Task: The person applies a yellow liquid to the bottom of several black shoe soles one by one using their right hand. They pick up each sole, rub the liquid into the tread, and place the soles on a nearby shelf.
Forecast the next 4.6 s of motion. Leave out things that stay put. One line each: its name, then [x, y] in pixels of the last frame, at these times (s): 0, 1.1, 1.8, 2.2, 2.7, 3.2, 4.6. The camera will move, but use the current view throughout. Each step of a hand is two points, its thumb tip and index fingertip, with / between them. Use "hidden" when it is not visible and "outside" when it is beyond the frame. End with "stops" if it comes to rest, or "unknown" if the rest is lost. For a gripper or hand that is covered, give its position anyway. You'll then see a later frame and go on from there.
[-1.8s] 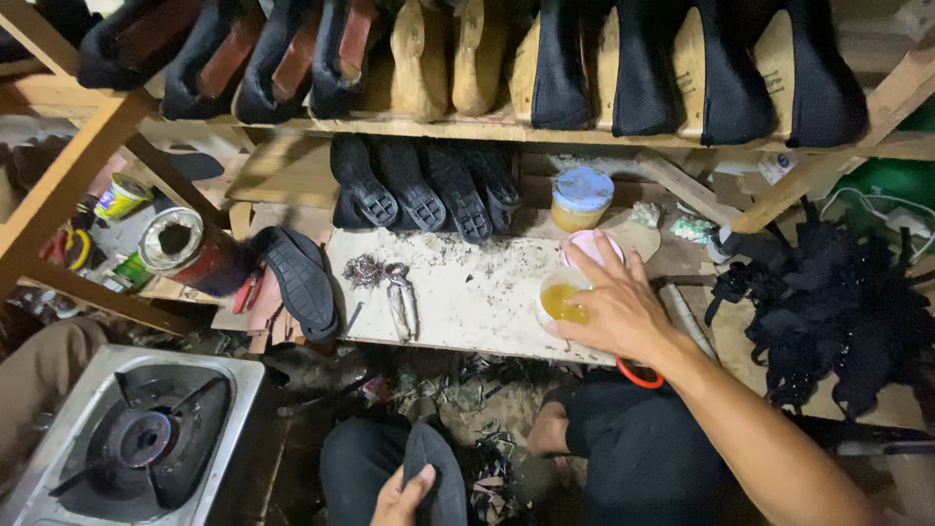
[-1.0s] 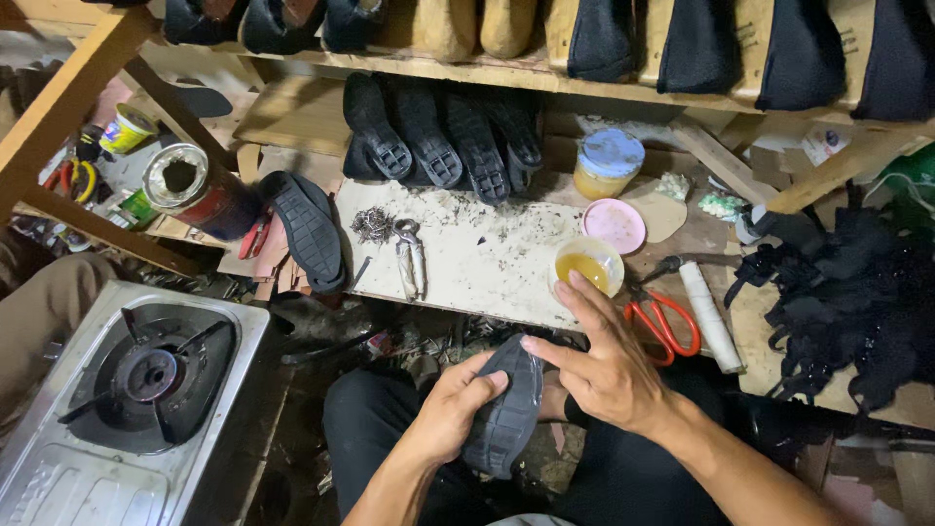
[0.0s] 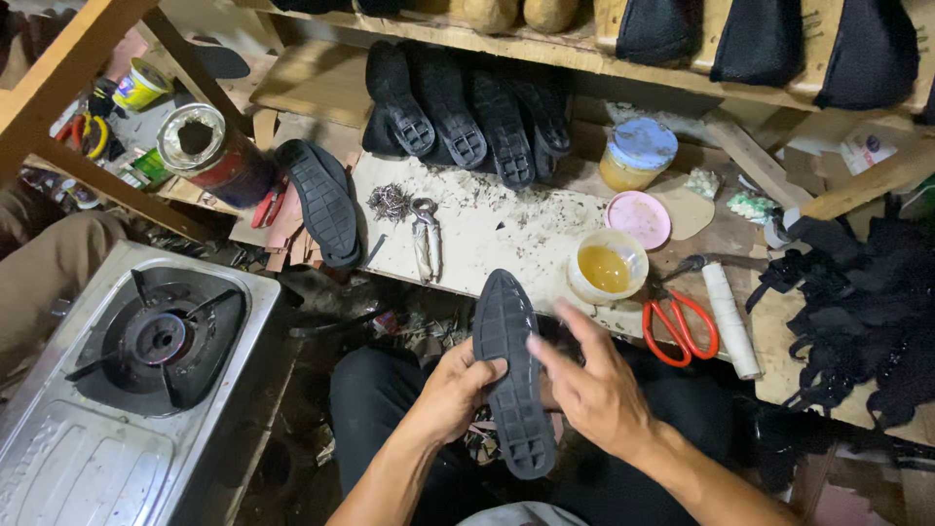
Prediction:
black rubber shoe sole: [513, 374] [484, 354] [501, 337] [494, 314] [483, 380] [512, 388] [510, 360]
left hand: [502, 364]/[514, 341] [483, 382]/[491, 343] [500, 359]/[505, 316] [500, 331]/[492, 294] [464, 386]/[487, 363] [518, 395]/[518, 350] [509, 351]/[509, 319]
right hand: [560, 371]/[538, 341] [599, 304]/[616, 303] [566, 378]/[539, 375] [551, 389]/[520, 378] [589, 362]/[598, 286] [570, 298]/[589, 257] [552, 406]/[540, 365]

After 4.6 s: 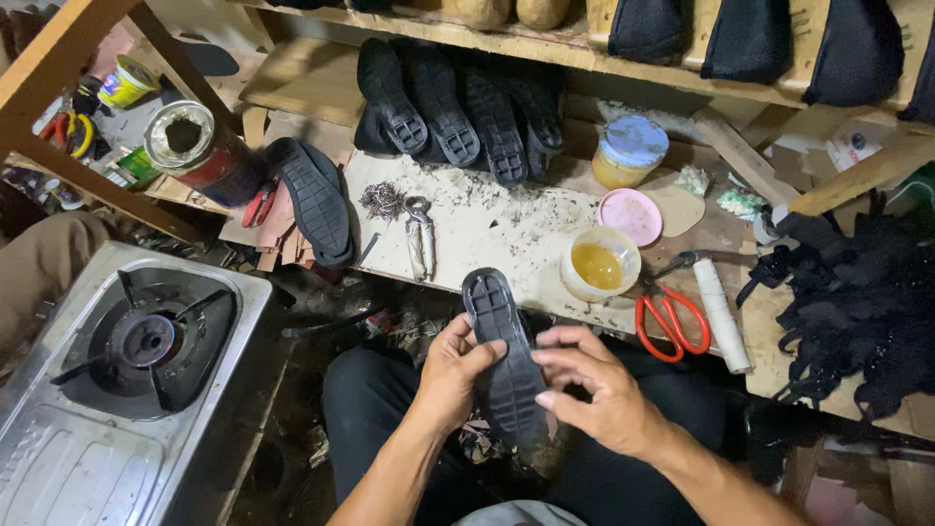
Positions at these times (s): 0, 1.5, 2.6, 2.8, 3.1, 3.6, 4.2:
black rubber shoe sole: [504, 358] [494, 324] [482, 409] [479, 407] [478, 398] [492, 402] [478, 396]
left hand: [504, 348]/[503, 317] [505, 353]/[497, 294] [448, 371]/[508, 358] [430, 362]/[499, 353] [413, 357]/[483, 326] [426, 351]/[514, 334] [392, 355]/[489, 324]
right hand: [546, 403]/[534, 363] [562, 375]/[532, 359] [550, 319]/[547, 284] [570, 308]/[584, 264] [586, 298]/[605, 307] [504, 410]/[495, 372] [592, 302]/[602, 287]

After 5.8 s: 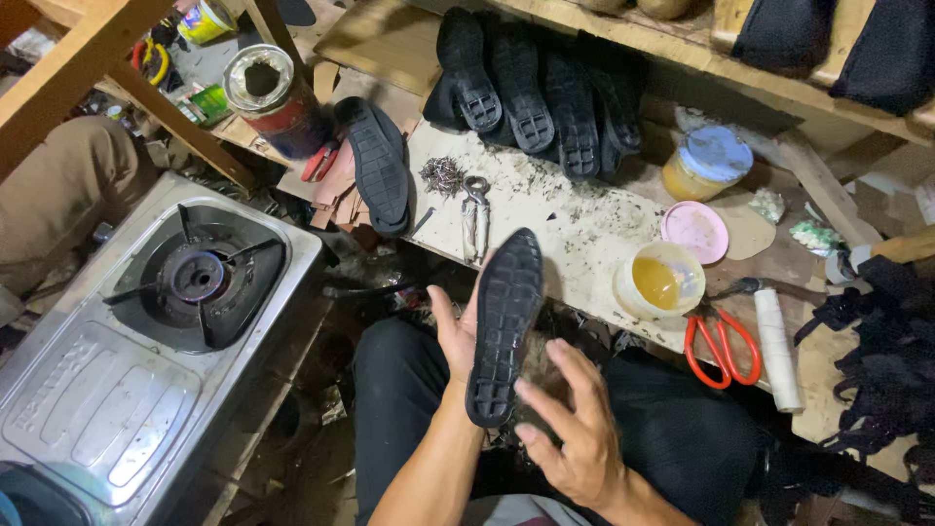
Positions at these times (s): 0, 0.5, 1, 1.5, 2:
black rubber shoe sole: [503, 327] [491, 326] [542, 318] [564, 311] [561, 308]
left hand: [427, 285]/[502, 249] [408, 298]/[456, 253] [404, 291]/[472, 253] [439, 286]/[506, 249] [443, 286]/[500, 254]
right hand: [520, 431]/[520, 389] [506, 418]/[531, 353] [587, 405]/[604, 345] [613, 396]/[631, 367] [617, 388]/[623, 370]

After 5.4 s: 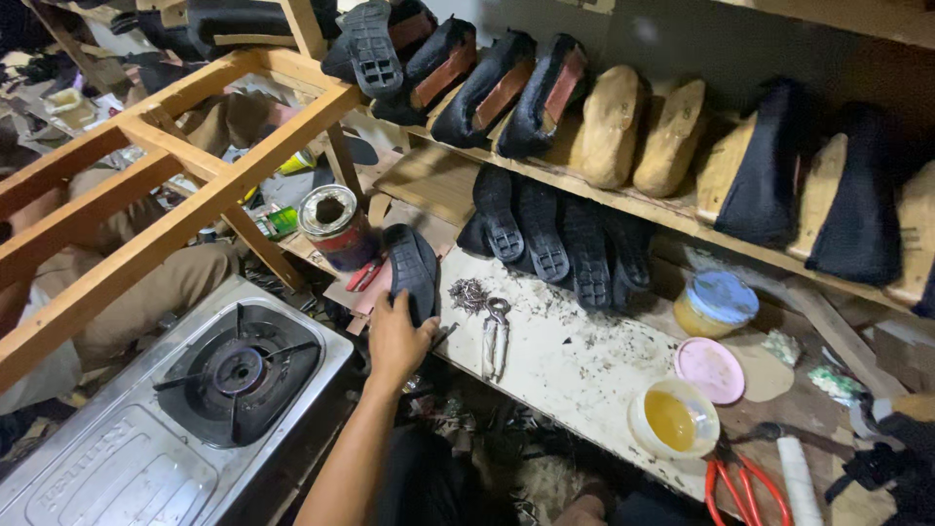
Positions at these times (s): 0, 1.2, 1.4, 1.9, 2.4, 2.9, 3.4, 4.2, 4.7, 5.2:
black rubber shoe sole: [411, 273] outside outside outside [545, 500] [553, 488] [553, 483] [527, 453] [544, 445] [527, 410]
left hand: [437, 321]/[402, 289] [469, 520]/[486, 522] [484, 502]/[500, 491] [542, 489]/[566, 472] [540, 459]/[557, 449] [544, 509]/[561, 477] [540, 503]/[557, 466] [519, 482]/[534, 449] [536, 468]/[551, 432] [535, 438]/[537, 403]

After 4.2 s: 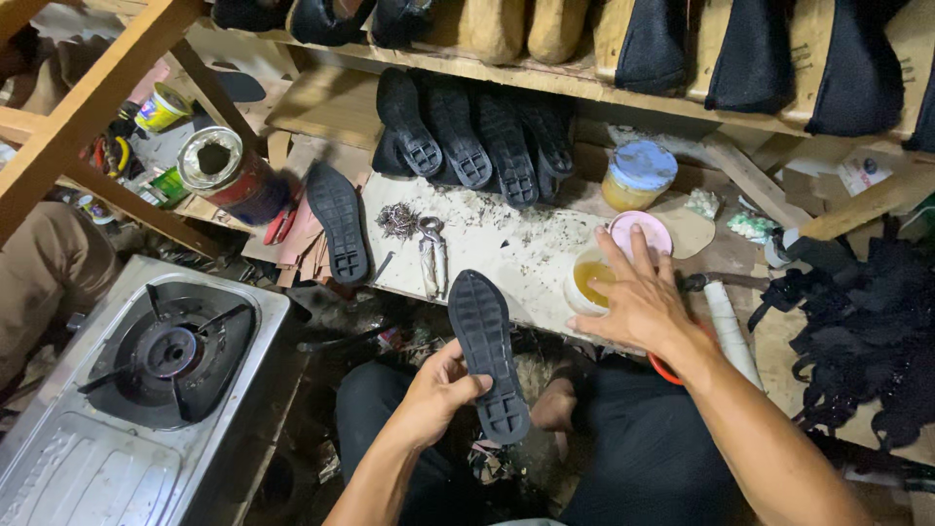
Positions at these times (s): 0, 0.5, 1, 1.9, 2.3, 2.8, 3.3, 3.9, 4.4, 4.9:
black rubber shoe sole: [488, 355] [501, 344] [479, 316] [525, 415] [502, 408] [510, 409] [512, 402] [516, 388] [497, 342] [493, 329]
left hand: [486, 382]/[495, 350] [497, 365]/[507, 331] [492, 340]/[489, 308] [529, 426]/[537, 380] [503, 396]/[505, 355] [512, 397]/[523, 343] [513, 393]/[517, 344] [513, 407]/[524, 346] [506, 386]/[504, 315] [509, 360]/[495, 302]
right hand: [578, 326]/[590, 277] [561, 411]/[535, 379] [562, 395]/[536, 371] [551, 353]/[549, 307] [589, 322]/[603, 297] [566, 394]/[530, 372] [566, 401]/[538, 395] [567, 387]/[542, 367] [558, 395]/[538, 384] [562, 401]/[533, 396]

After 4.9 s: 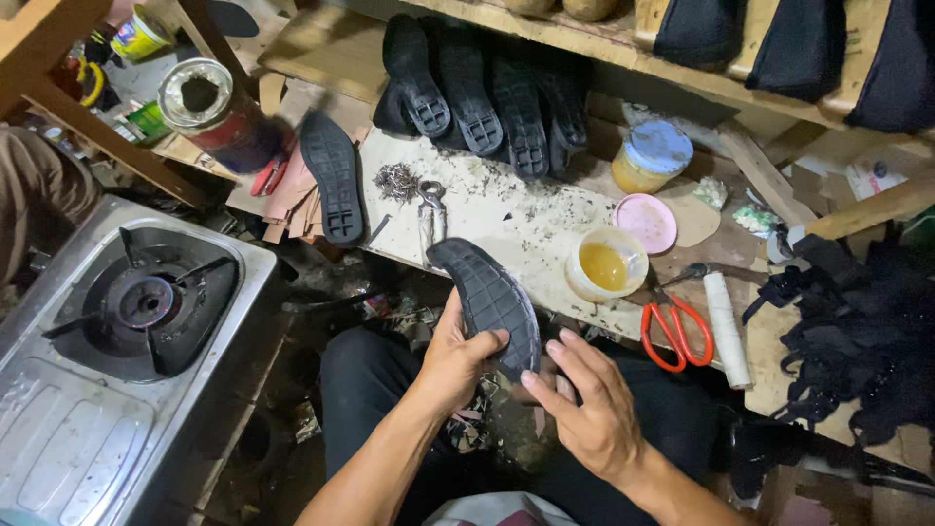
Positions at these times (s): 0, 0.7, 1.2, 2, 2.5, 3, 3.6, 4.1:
black rubber shoe sole: [489, 304] [474, 386] [460, 398] [489, 393] [495, 351] [455, 322] [458, 293] outside
left hand: [504, 336]/[494, 277] [429, 337]/[509, 336] [402, 349]/[477, 323] [413, 335]/[515, 317] [423, 300]/[509, 275] [379, 288]/[447, 243] [332, 325]/[331, 275] [359, 316]/[341, 282]
right hand: [554, 381]/[527, 374] [560, 333]/[552, 292] [590, 294]/[606, 289] [527, 401]/[520, 351] [486, 436]/[477, 396] [482, 431]/[481, 381] [542, 351]/[554, 276] outside

